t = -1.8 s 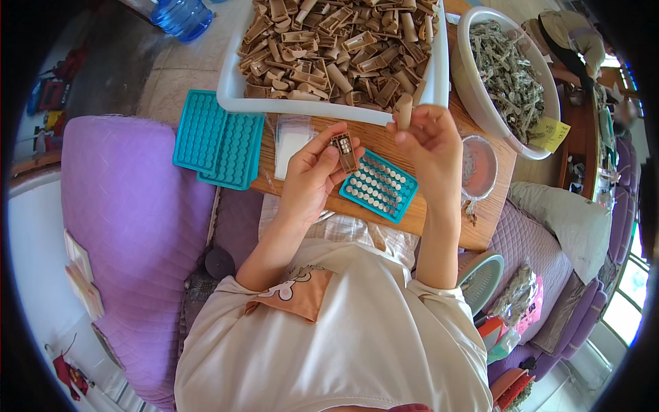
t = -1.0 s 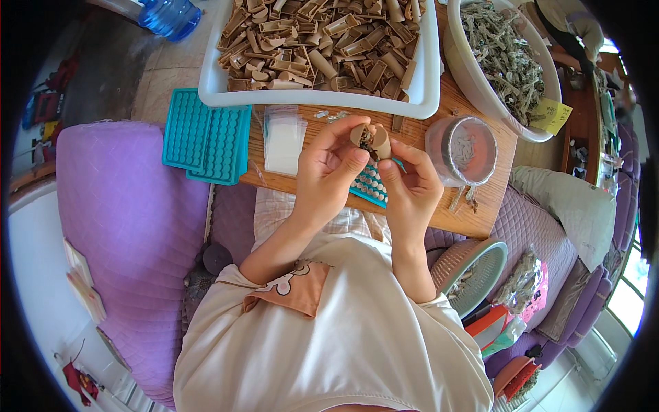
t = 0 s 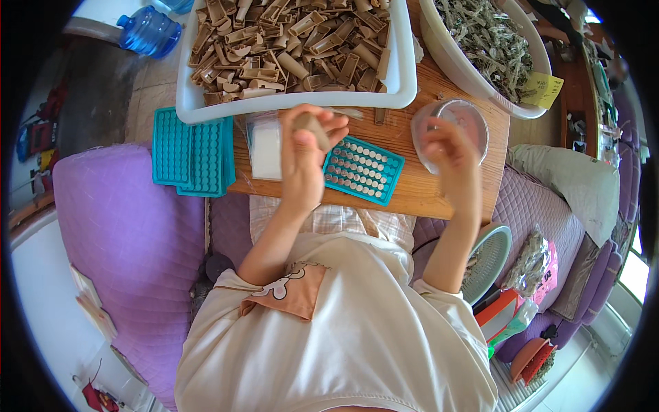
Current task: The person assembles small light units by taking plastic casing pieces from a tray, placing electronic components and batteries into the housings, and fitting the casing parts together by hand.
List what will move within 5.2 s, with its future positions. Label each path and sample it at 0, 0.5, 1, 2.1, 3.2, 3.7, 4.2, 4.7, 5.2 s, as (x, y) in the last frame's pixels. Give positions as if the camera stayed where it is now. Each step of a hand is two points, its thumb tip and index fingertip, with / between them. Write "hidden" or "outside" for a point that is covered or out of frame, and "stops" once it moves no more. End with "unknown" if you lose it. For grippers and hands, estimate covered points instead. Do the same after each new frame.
brown casing half with electronics: (310, 130) (314, 140) (340, 150) (348, 160) hidden hidden hidden hidden hidden
brown plastic casing half: (313, 132) (317, 143) (344, 150) (352, 161) hidden hidden hidden hidden hidden
brown plastic casing half: hidden hidden hidden hidden hidden (267, 17) (359, 114) (369, 99) (352, 152)
LED wire bundle with circuit board: hidden hidden hidden hidden hidden hidden hidden (463, 86) (383, 144)
left hand: (309, 133)/(324, 109) (288, 135)/(331, 118) (321, 142)/(340, 120) (333, 142)/(362, 145) (282, 13)/(269, 4) (274, 16)/(270, 10) (346, 102)/(351, 104) (360, 101)/(357, 80) (387, 155)/(382, 130)
right hand: (424, 149)/(429, 125) (453, 133)/(451, 128) (465, 125)/(462, 121) (369, 145)/(371, 143) (515, 228)/(519, 210) (459, 32)/(459, 19) unknown

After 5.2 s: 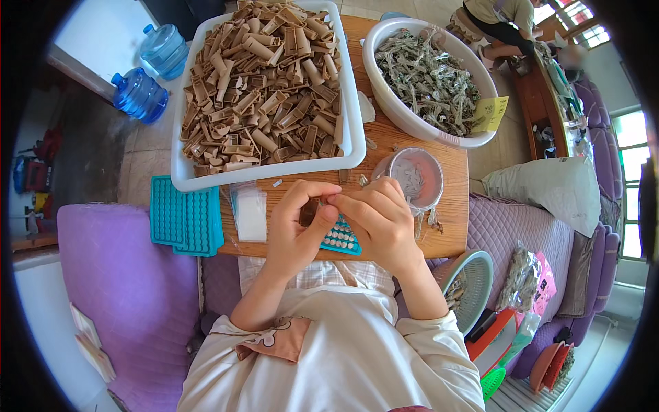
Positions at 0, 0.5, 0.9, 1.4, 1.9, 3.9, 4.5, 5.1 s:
brown plastic casing half: (311, 209) (302, 200) (318, 185) (321, 192) (322, 190) (314, 191) (324, 202) (313, 199)
LED wire bundle with circuit board: (335, 199) (342, 201) (342, 196) (334, 197) (323, 194) (350, 203) (327, 205) (313, 195)
left hand: (337, 207)/(334, 188) (314, 196)/(317, 187) (307, 185)/(319, 165) (332, 211)/(325, 174) (328, 206)/(324, 173) (298, 191)/(309, 166) (327, 209)/(325, 183) (312, 196)/(313, 176)
right hand: (350, 215)/(341, 198) (351, 210)/(354, 198) (349, 204)/(354, 194) (342, 207)/(347, 200) (338, 212)/(335, 200) (339, 210)/(342, 185) (331, 209)/(333, 194) (357, 213)/(355, 196)

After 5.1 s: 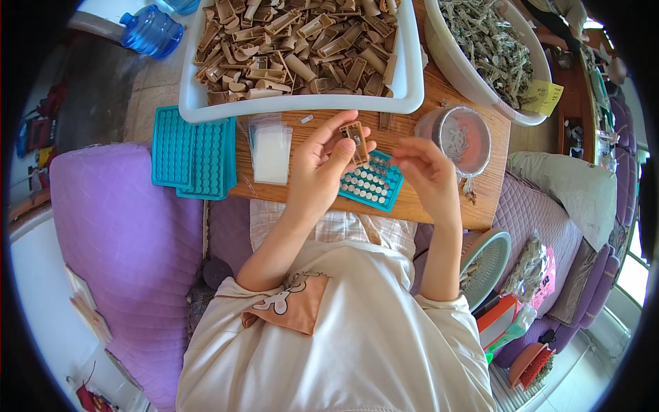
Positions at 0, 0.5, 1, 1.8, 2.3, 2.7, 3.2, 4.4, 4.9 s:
brown plastic casing half: (354, 143) (359, 174) (354, 181) (365, 188) (369, 187) (357, 183) (367, 187) (340, 191) (326, 147)
LED wire bundle with circuit board: (355, 138) (358, 166) (355, 172) (367, 181) (371, 184) (358, 176) (368, 186) (341, 185) (323, 139)
brown plastic casing half: hidden hidden hidden hidden hidden hidden hidden (297, 28) (405, 120)
left hand: (355, 140)/(357, 117) (360, 172)/(362, 147) (356, 177)/(365, 162) (362, 189)/(375, 174) (368, 193)/(379, 183) (356, 182)/(368, 171) (363, 194)/(373, 178) (344, 192)/(353, 178) (314, 141)/(323, 119)
right hand: (400, 166)/(399, 147) (391, 187)/(393, 178) (382, 184)/(385, 173) (380, 187)/(389, 176) (383, 197)/(384, 191) (386, 204)/(389, 196) (377, 191)/(386, 187) (314, 32)/(320, 22) (398, 137)/(409, 104)

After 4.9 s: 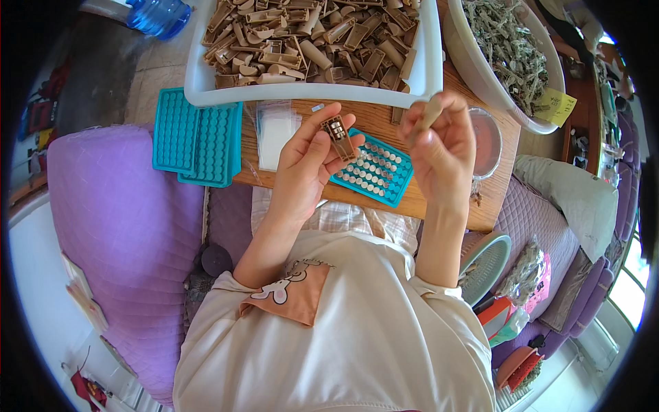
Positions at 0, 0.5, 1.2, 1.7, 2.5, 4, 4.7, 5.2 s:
brown plastic casing half: (339, 139) (359, 142) (364, 148) (381, 156) (373, 154) (347, 131) (371, 165) (376, 166)
LED wire bundle with circuit board: (336, 130) (363, 145) hidden hidden (349, 138) (375, 173) (377, 189) (378, 201)
brown plastic casing half: (425, 118) (379, 144) (376, 148) (392, 158) (376, 160) (349, 135) (375, 166) (380, 167)
left hand: (327, 132)/(337, 109) (360, 154)/(360, 120) (371, 161)/(369, 129) (385, 172)/(386, 133) (392, 177)/(386, 139) (326, 120)/(360, 110) (355, 143)/(381, 144) (371, 147)/(390, 146)
right hand: (417, 136)/(430, 102) (380, 162)/(390, 140) (373, 166)/(383, 148) (386, 175)/(401, 155) (372, 170)/(385, 153) (475, 131)/(474, 126) (389, 146)/(390, 142) (394, 152)/(398, 149)

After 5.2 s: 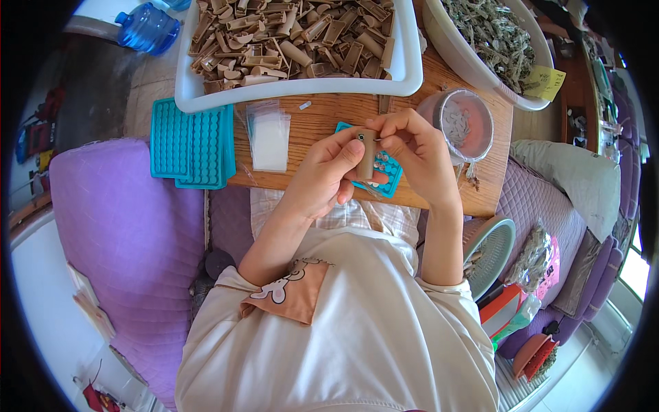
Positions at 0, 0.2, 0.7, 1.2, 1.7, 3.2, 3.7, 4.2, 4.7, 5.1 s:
brown plastic casing half: (364, 154) (364, 154) (396, 185) (398, 181) (450, 185) hidden hidden hidden hidden hidden
LED wire bundle with circuit board: (369, 190) (371, 185) (386, 121) (377, 144) (445, 150) hidden hidden hidden hidden hidden
brown plastic casing half: (368, 156) (369, 155) (399, 187) (400, 185) (452, 189) hidden hidden hidden hidden hidden
brown plastic casing half: hidden hidden hidden hidden hidden (382, 8) (382, 81) (342, 142) (332, 141) (345, 137)
LED wire bundle with circuit board: hidden hidden hidden hidden hidden hidden (475, 85) (384, 142) (375, 147) (359, 145)
left hand: (356, 136)/(376, 134) (361, 140)/(378, 133) (383, 202)/(401, 206) (420, 224)/(413, 150) (450, 212)/(437, 166) (394, 17)/(389, 7) (382, 58)/(415, 64) (387, 155)/(379, 128) (370, 148)/(364, 120) (345, 152)/(351, 105)
right hand: (380, 140)/(383, 136) (380, 142)/(385, 136) (433, 165)/(384, 164) (403, 196)/(378, 177) (452, 187)/(444, 174) (552, 10)/(546, 2) (492, 101)/(478, 78) (385, 156)/(396, 139) (380, 155)/(390, 139) (369, 157)/(380, 151)

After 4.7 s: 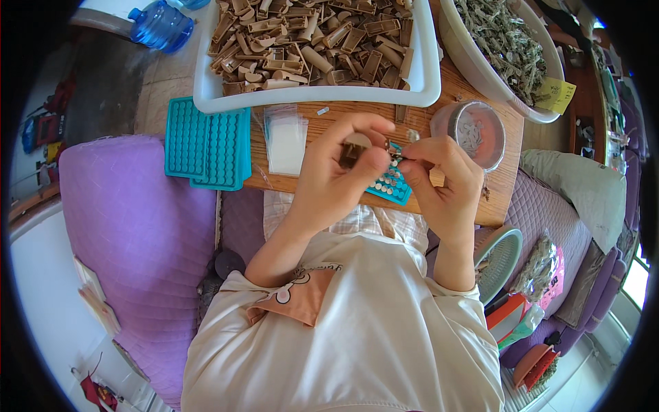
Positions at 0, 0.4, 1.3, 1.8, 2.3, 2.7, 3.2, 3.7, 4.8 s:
brown plastic casing half: (354, 149) (369, 146) (374, 142) (362, 135) (366, 137) (371, 147) (363, 166) (370, 179) (371, 182)
LED wire bundle with circuit board: (395, 157) (381, 154) (375, 141) (359, 131) (367, 141) (373, 143) (361, 156) (370, 169) (371, 178)
left hand: (391, 158)/(386, 129) (370, 162)/(375, 114) (371, 144)/(377, 111) (343, 127)/(362, 103) (370, 145)/(373, 117) (373, 149)/(376, 121) (365, 162)/(366, 135) (376, 180)/(381, 159) (371, 186)/(382, 173)
right hand: (400, 165)/(411, 150) (390, 167)/(402, 162) (396, 163)/(408, 142) (390, 161)/(392, 125) (378, 151)/(381, 114) (381, 147)/(375, 123) (407, 161)/(407, 149) (383, 175)/(386, 168) (383, 187)/(388, 179)

